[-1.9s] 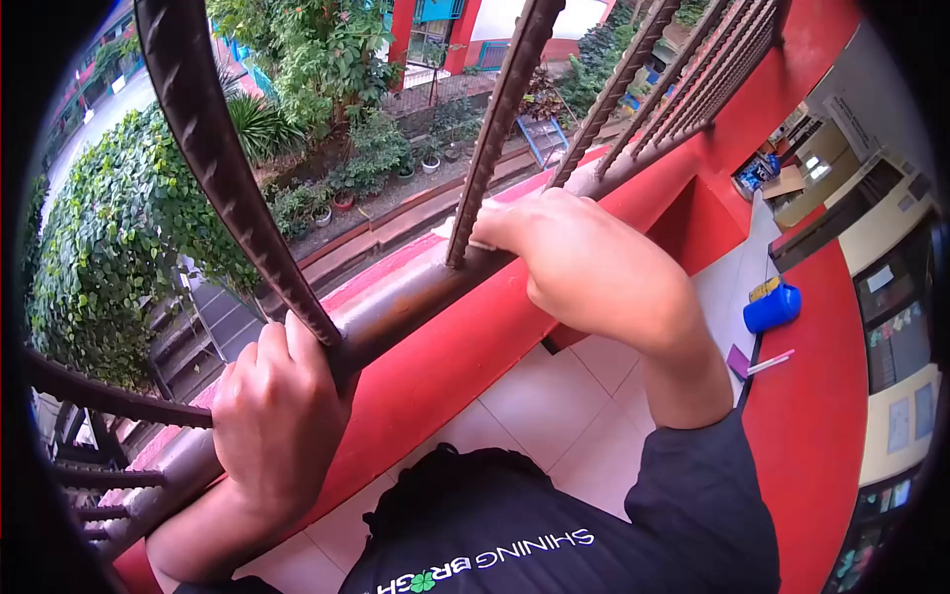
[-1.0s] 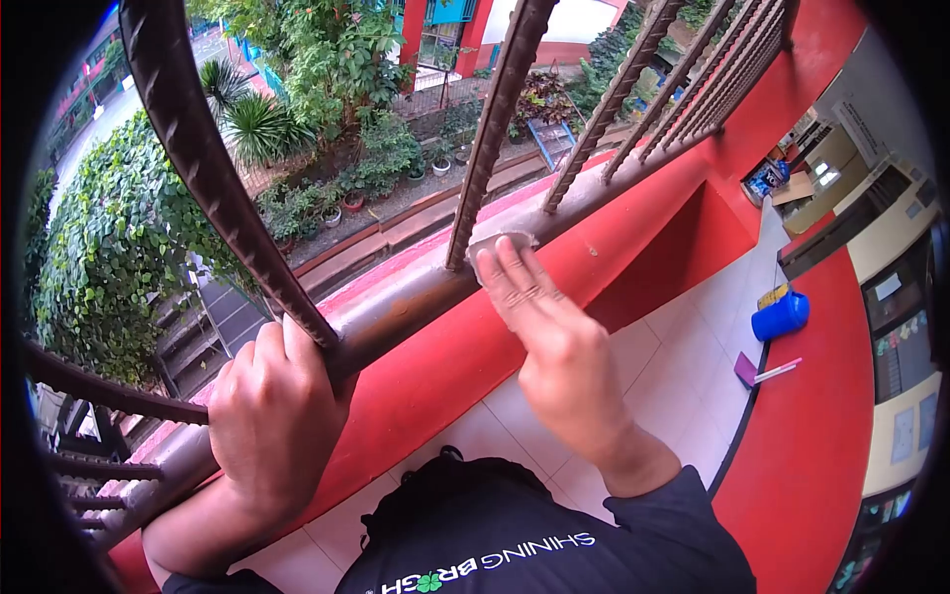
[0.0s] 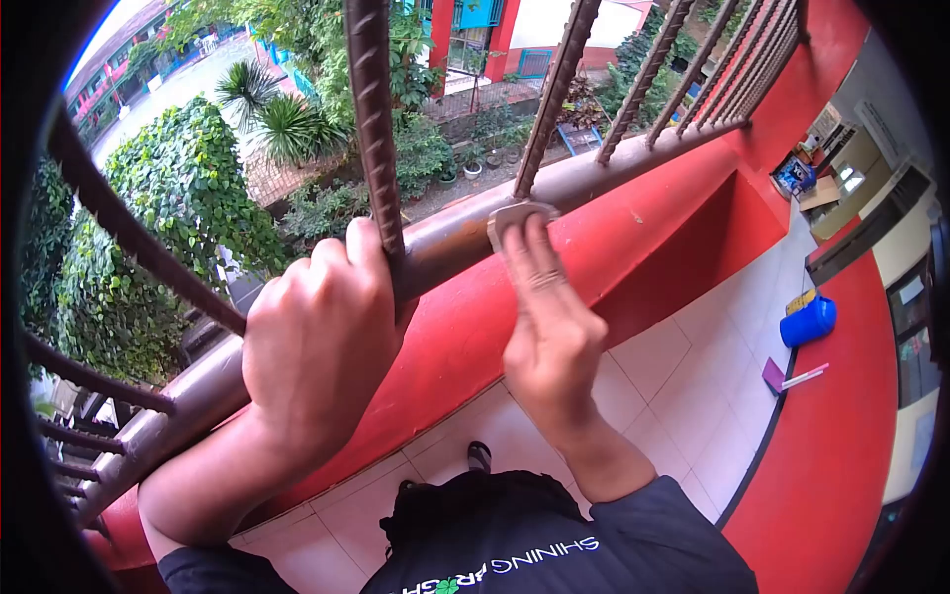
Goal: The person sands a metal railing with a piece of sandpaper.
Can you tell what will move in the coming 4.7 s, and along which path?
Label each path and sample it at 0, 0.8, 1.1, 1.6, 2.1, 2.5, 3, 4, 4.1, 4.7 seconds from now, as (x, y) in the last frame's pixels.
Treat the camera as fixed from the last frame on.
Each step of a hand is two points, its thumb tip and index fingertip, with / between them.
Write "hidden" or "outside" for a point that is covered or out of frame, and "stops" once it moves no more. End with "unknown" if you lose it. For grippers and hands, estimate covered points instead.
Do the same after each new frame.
brown piece of sandpaper: (518, 220) (455, 232) (496, 226) (487, 235) (554, 261) (458, 199) (454, 217) (449, 214) (445, 238) (441, 253)
left hand: (388, 270)/(352, 258) (374, 246)/(365, 254) stops
right hand: (557, 281)/(538, 207) (465, 320)/(448, 239) (493, 298)/(490, 226) (467, 317)/(463, 244) (542, 331)/(565, 265) (499, 262)/(459, 197) (488, 288)/(451, 215) (489, 297)/(443, 222) (486, 314)/(439, 238) (462, 331)/(428, 254)

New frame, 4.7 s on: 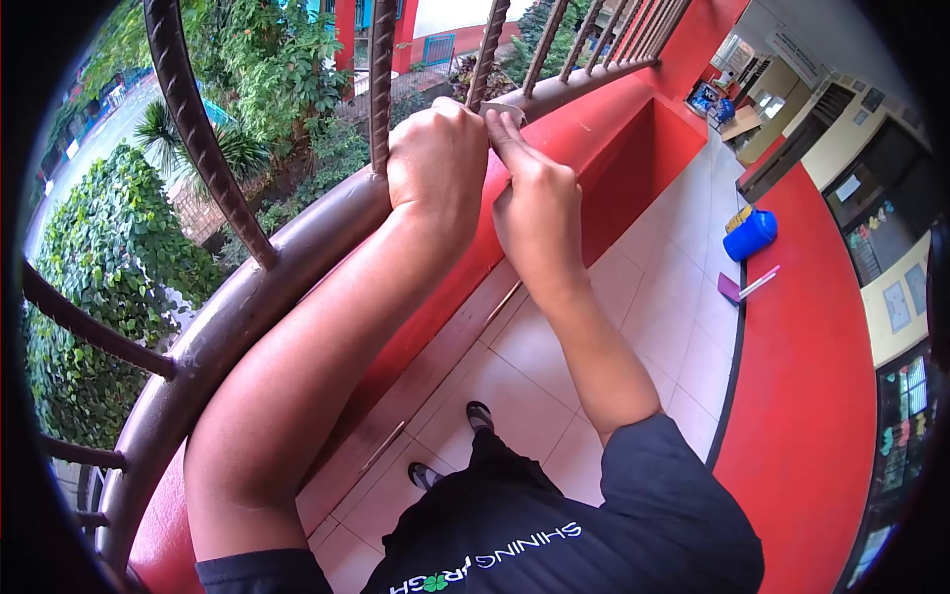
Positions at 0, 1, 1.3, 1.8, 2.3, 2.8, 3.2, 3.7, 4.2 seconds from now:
brown piece of sandpaper: (502, 114) (560, 96) (510, 104) (511, 93) (525, 101) (631, 277) (632, 283) (604, 149) (559, 232)
left hand: (444, 125)/(433, 132) (444, 125)/(434, 134) (445, 125)/(436, 133) (446, 126)/(436, 134) (447, 122)/(436, 131) (472, 138)/(484, 98) (488, 149)/(521, 115) (457, 164)/(458, 114) (549, 224)/(512, 203)
right hand: (519, 166)/(491, 118) (565, 144)/(552, 95) (522, 149)/(492, 103) (541, 128)/(514, 86) (555, 125)/(526, 93) (635, 293)/(635, 267) (633, 292)/(630, 278) (616, 153)/(596, 126) (580, 231)/(555, 203)

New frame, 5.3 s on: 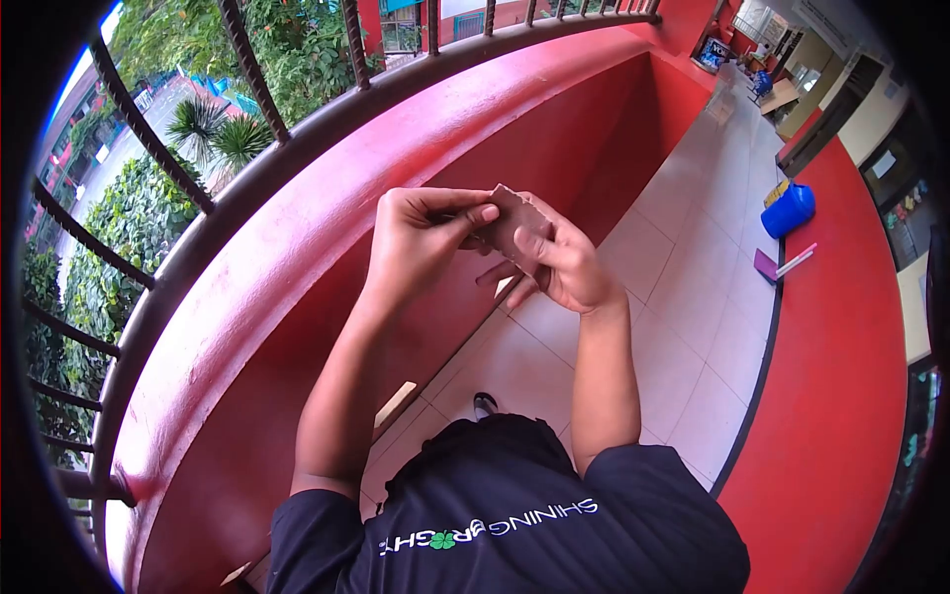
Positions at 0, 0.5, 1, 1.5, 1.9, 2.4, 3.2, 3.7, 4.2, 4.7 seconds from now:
brown piece of sandpaper: (514, 223) (536, 171) (509, 185) (491, 183) (491, 188) (491, 102) (416, 55) (448, 116) (470, 116) (438, 59)
left hand: (494, 211)/(491, 195) (531, 190)/(513, 158) (494, 199)/(498, 169) (485, 201)/(467, 152) (473, 205)/(469, 172) (347, 159)/(339, 135) (330, 146)/(259, 124) (326, 131)/(270, 151) stops
right hand: (522, 226)/(489, 205) (533, 174)/(520, 172) (510, 198)/(504, 192) (502, 174)/(482, 176) (481, 194)/(468, 174) (489, 107)/(478, 94) (442, 76)/(412, 47) (455, 116)/(435, 115) (467, 103)/(473, 105) (427, 62)/(451, 32)

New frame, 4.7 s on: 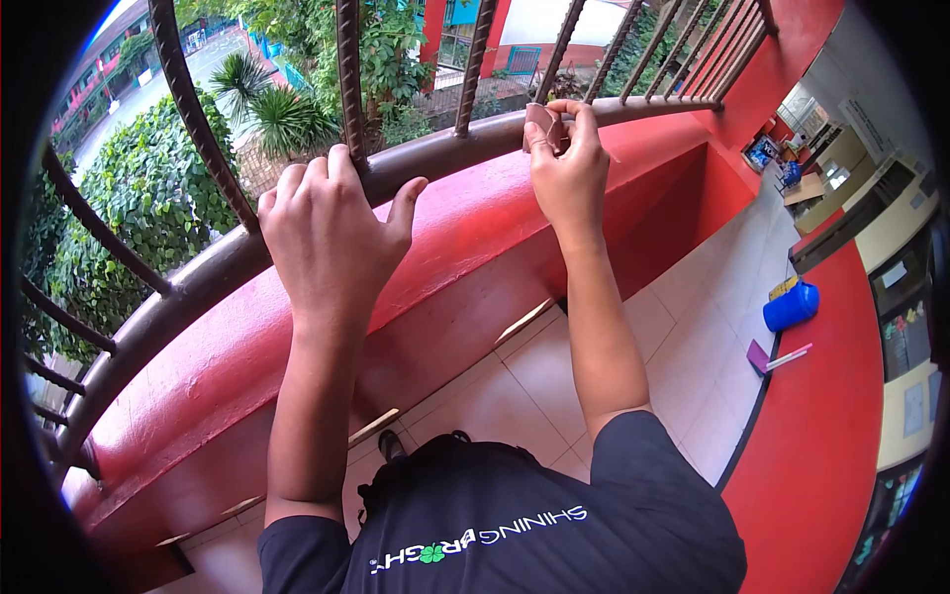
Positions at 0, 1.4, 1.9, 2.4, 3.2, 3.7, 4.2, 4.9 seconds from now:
brown piece of sandpaper: (543, 126) (527, 111) (533, 113) (535, 117) (485, 141) (528, 320) (576, 311) (559, 299)
left hand: (414, 181)/(344, 169) (406, 208)/(381, 142) (407, 208)/(379, 141) (399, 210)/(378, 145) (402, 208)/(384, 131) (515, 315)/(511, 294) (573, 315)/(560, 291) (562, 286)/(555, 285)
right hand: (531, 126)/(566, 102) (522, 117)/(518, 109) (529, 116)/(527, 110) (522, 125)/(522, 121) (512, 130)/(514, 128) (549, 291)/(491, 293) (588, 286)/(556, 306) (561, 317)/(529, 310)

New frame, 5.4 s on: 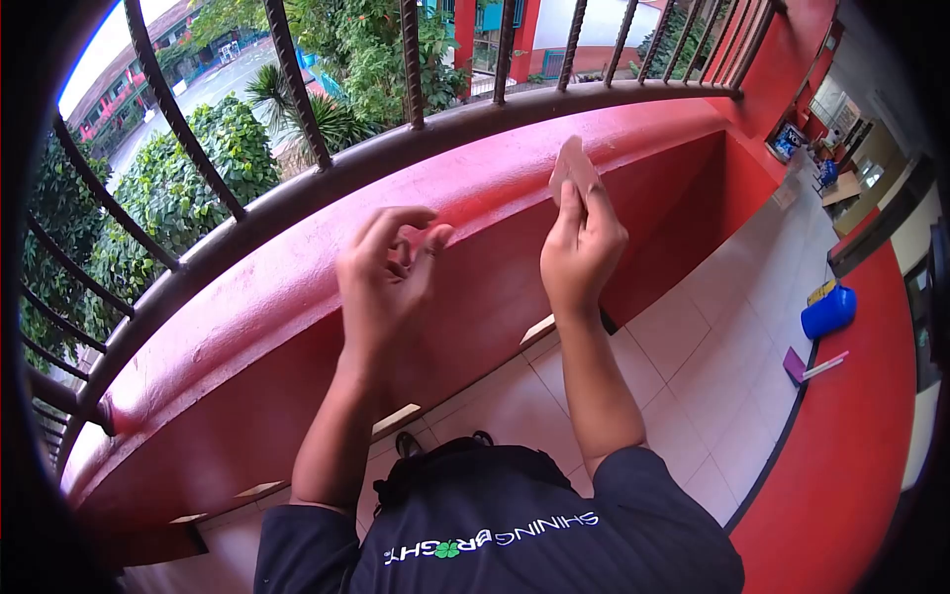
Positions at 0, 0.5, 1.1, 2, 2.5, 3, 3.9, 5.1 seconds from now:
brown piece of sandpaper: (573, 172) (422, 146) (509, 89) (502, 109) (487, 28) (472, 55) (449, 104) (531, 54)
left hand: (442, 228)/(432, 219) (307, 183)/(267, 145) (343, 226)/(304, 151) (339, 243)/(304, 155) (340, 242)/(304, 156) (339, 243)/(305, 161) (339, 242)/(298, 156) (362, 125)/(315, 175)
right hand: (569, 191)/(565, 164) (457, 179)/(420, 129) (533, 91)/(520, 85) (512, 157)/(500, 104) (492, 30)/(485, 7) (496, 98)/(496, 103) (473, 110)/(441, 99) (555, 63)/(542, 45)

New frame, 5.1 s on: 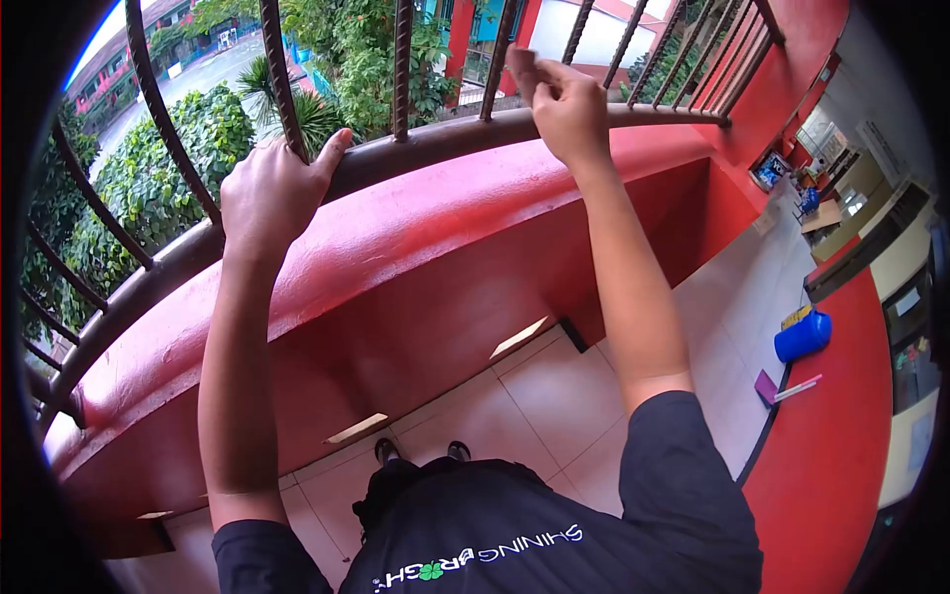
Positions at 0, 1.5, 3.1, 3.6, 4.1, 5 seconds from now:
brown piece of sandpaper: (522, 71) (417, 136) hidden hidden hidden hidden
left hand: (346, 132)/(295, 179) (338, 174)/(290, 174) stops
right hand: (546, 83)/(534, 62) (418, 131)/(424, 150) (499, 118)/(505, 118) (476, 114)/(498, 118) (511, 123)/(524, 120) (498, 122)/(507, 125)

